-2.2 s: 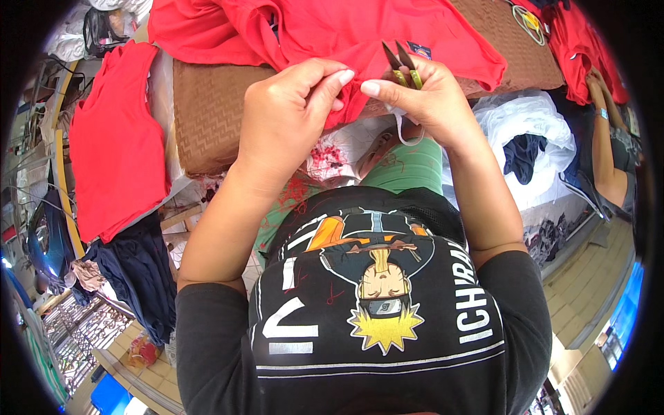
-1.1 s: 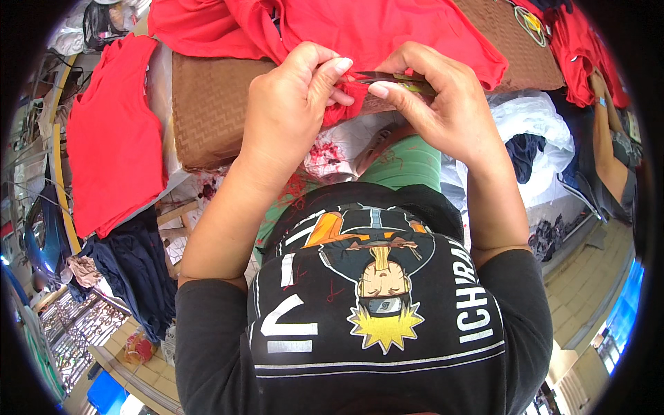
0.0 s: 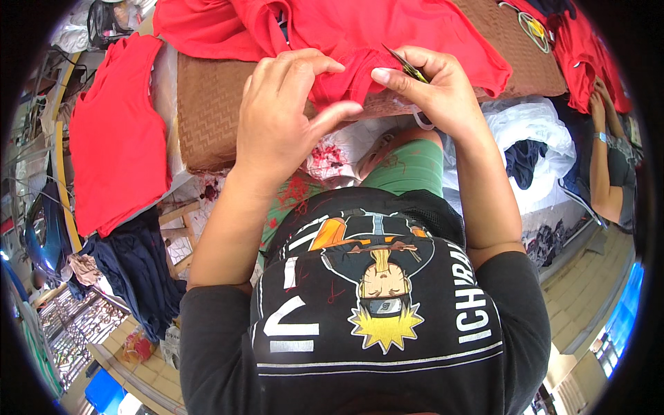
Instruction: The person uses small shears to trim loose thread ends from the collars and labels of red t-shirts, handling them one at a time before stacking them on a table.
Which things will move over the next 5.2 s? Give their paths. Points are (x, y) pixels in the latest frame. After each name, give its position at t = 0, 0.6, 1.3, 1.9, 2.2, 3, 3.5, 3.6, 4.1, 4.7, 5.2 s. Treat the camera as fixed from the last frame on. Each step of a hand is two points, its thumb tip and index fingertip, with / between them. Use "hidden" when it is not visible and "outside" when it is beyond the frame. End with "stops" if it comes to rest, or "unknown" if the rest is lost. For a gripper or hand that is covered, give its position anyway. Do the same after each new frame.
yellow-handled thread snips: (411, 70) (403, 90) (389, 83) (396, 84) (414, 82) (414, 84) (425, 58) (421, 57) (416, 82) (399, 89) (427, 73)
red t-shirt with logo: (348, 31) (349, 30) (348, 33) (348, 34) (346, 39) (350, 33) (349, 34) (349, 35) (347, 36) (349, 39) (345, 51)
left hand: (342, 99)/(328, 66) (325, 58)/(332, 61) (343, 63)/(338, 66) (338, 57)/(339, 60) (91, 142)/(202, 146) (354, 100)/(333, 47) (347, 105)/(357, 84) (350, 104)/(356, 88) (347, 86)/(349, 84) (351, 86)/(350, 85) (303, 96)/(290, 109)
right hand: (373, 77)/(374, 75) (382, 105)/(380, 87) (376, 98)/(381, 77) (384, 98)/(380, 77) (403, 93)/(391, 73) (376, 87)/(369, 62) (382, 62)/(382, 56) (379, 63)/(380, 57) (398, 83)/(395, 73) (388, 102)/(385, 83) (415, 88)/(408, 70)

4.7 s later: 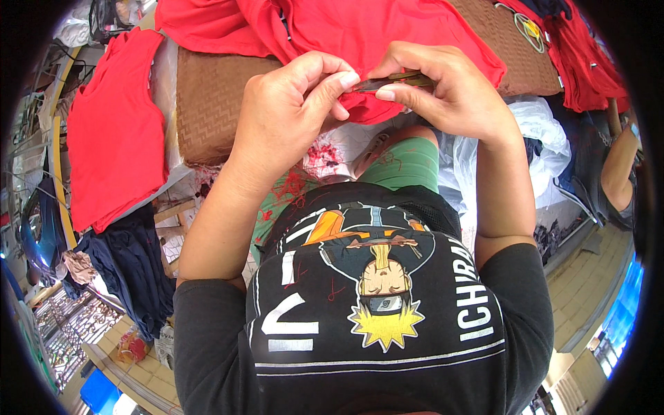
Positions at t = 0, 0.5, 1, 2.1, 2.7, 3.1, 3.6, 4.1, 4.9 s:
yellow-handled thread snips: (396, 81) (423, 66) hidden (392, 75) (388, 60) (385, 79) (377, 81) (395, 57) (437, 30)
red t-shirt with logo: (348, 33) (345, 43) (348, 43) (342, 15) (341, 25) (342, 29) (345, 32) (344, 28) (345, 22)
left hand: (350, 78)/(348, 78) (304, 84)/(291, 98) (333, 117)/(328, 119) (353, 75)/(346, 62) (332, 82)/(331, 80) (326, 73)/(330, 73) (330, 74)/(329, 72) (349, 118)/(291, 103) (328, 62)/(341, 56)
right hand: (385, 93)/(383, 76) (412, 80)/(405, 63) (550, 12)/outside (378, 84)/(367, 62) (376, 74)/(377, 46) (373, 87)/(379, 74) (369, 89)/(371, 73) (386, 65)/(376, 49) (402, 21)/(398, 15)

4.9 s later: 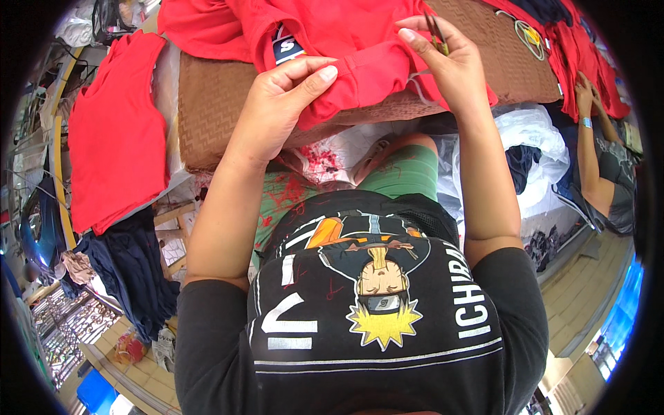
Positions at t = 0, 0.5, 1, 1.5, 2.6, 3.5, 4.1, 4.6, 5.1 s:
yellow-handled thread snips: (439, 40) (432, 71) (473, 106) (452, 44) (432, 81) (415, 71) (407, 77) (449, 55) (422, 103)
red t-shirt with logo: (348, 31) (341, 30) (340, 18) (331, 8) (343, 46) (346, 38) (347, 39) (342, 45) (348, 51)
left hand: (331, 72)/(343, 66) (341, 97)/(347, 83) (249, 340)/(263, 321) (301, 17)/(296, 3) (350, 113)/(360, 77) (348, 81)/(352, 56) (367, 84)/(364, 75) (331, 123)/(331, 123) (331, 103)/(356, 80)
right hand: (404, 31)/(401, 25) (393, 84)/(390, 66) (461, 120)/(458, 102) (439, 34)/(440, 21) (418, 78)/(417, 65) (380, 70)/(376, 71) (377, 77)/(374, 79) (423, 54)/(410, 51) (392, 117)/(395, 101)

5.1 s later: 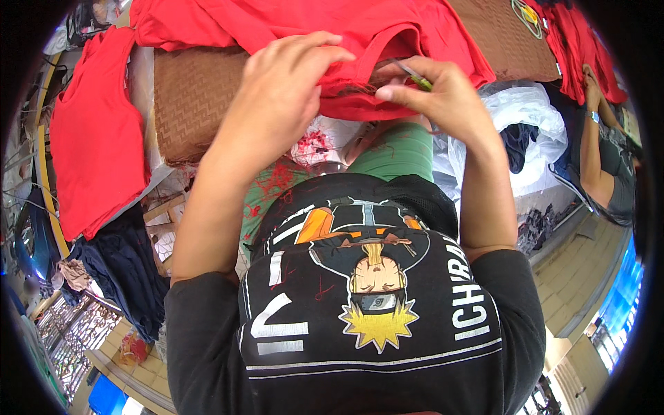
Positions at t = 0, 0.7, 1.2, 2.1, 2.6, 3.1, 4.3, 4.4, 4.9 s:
yellow-handled thread snips: (417, 78) (429, 49) (422, 21) (403, 49) (407, 43) (395, 50) (394, 60) (435, 35) (419, 88)
red t-shirt with logo: (332, 23) (331, 13) (321, 11) (317, 11) (321, 10) (323, 9) (320, 9) (319, 26) (324, 28)
left hand: (315, 80)/(341, 53) (354, 72)/(368, 47) (359, 50)/(353, 39) (359, 63)/(358, 45) (341, 41)/(343, 41) (342, 41)/(344, 40) (337, 49)/(336, 47) (279, 132)/(289, 110) (344, 99)/(341, 76)
right hand: (384, 93)/(386, 76) (392, 52)/(381, 55) (383, 20)/(371, 25) (369, 49)/(372, 42) (402, 55)/(390, 33) (387, 60)/(378, 40) (397, 66)/(387, 47) (440, 50)/(426, 26) (409, 102)/(406, 85)

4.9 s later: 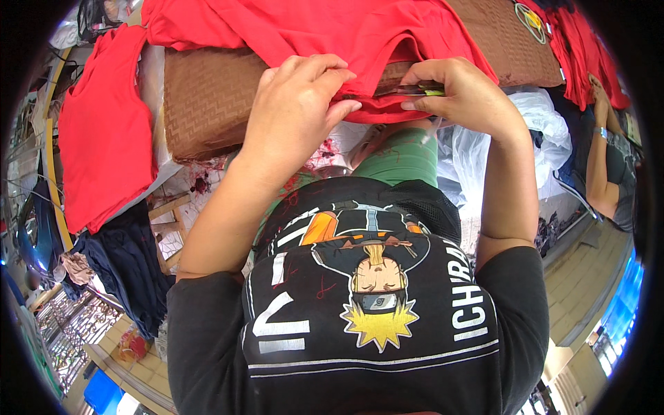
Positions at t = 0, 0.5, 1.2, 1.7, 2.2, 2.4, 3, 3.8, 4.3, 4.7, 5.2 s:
yellow-handled thread snips: (423, 91) (406, 83) (396, 80) (392, 83) (420, 81) (392, 92) (416, 53) (413, 58) (411, 60) (414, 49) (396, 62)
red t-shirt with logo: (332, 31) (338, 34) (333, 33) (331, 32) (335, 45) (338, 43) (333, 37) (329, 26) (331, 25) (328, 23) (326, 23)
left hand: (349, 100)/(347, 78) (349, 86)/(346, 83) (348, 75)/(346, 74) (349, 79)/(347, 77) (291, 110)/(282, 124) (349, 109)/(339, 110) (287, 133)/(274, 114) (336, 56)/(335, 49) (333, 50)/(330, 54) (325, 41)/(328, 57) (331, 41)/(329, 54)
right hand: (413, 104)/(411, 88) (394, 93)/(378, 74) (380, 86)/(382, 77) (374, 92)/(380, 82) (405, 91)/(393, 66) (394, 98)/(370, 70) (385, 56)/(381, 58) (383, 62)/(387, 67) (385, 65)/(385, 68) (393, 59)/(390, 36) (387, 73)/(380, 50)

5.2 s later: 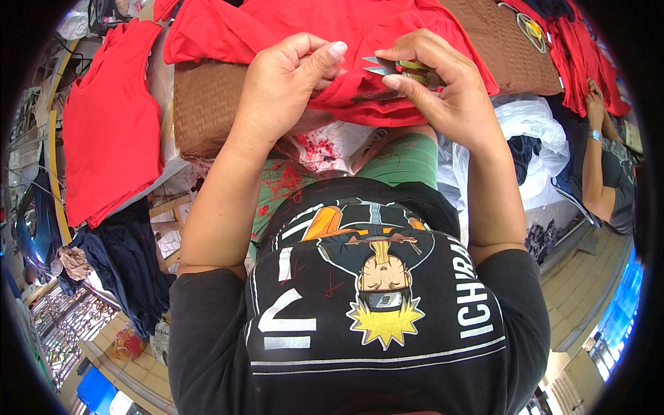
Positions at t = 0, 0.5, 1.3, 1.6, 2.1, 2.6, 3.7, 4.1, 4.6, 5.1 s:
yellow-handled thread snips: (403, 68) (394, 75) (393, 69) (387, 68) (385, 69) (441, 33) (385, 44) (435, 34) (464, 17) hidden
red t-shirt with logo: (337, 29) (339, 30) (340, 28) (340, 28) (342, 28) (331, 46) (339, 3) outside (344, 16) (353, 6)
left hand: (342, 47)/(339, 59) (334, 37)/(338, 50) (341, 43)/(330, 43) (347, 43)/(336, 44) (349, 44)/(337, 43) (273, 80)/(285, 84) (326, 33)/outside (336, 14)/outside (357, 64)/(373, 22) outside
right hand: (394, 79)/(388, 57) (383, 86)/(381, 65) (388, 78)/(377, 60) (382, 76)/(371, 59) (377, 79)/(368, 61) (429, 40)/(431, 19) (354, 46)/(365, 39) (387, 38)/(393, 20) (425, 13)/(423, 13) (519, 288)/(485, 259)

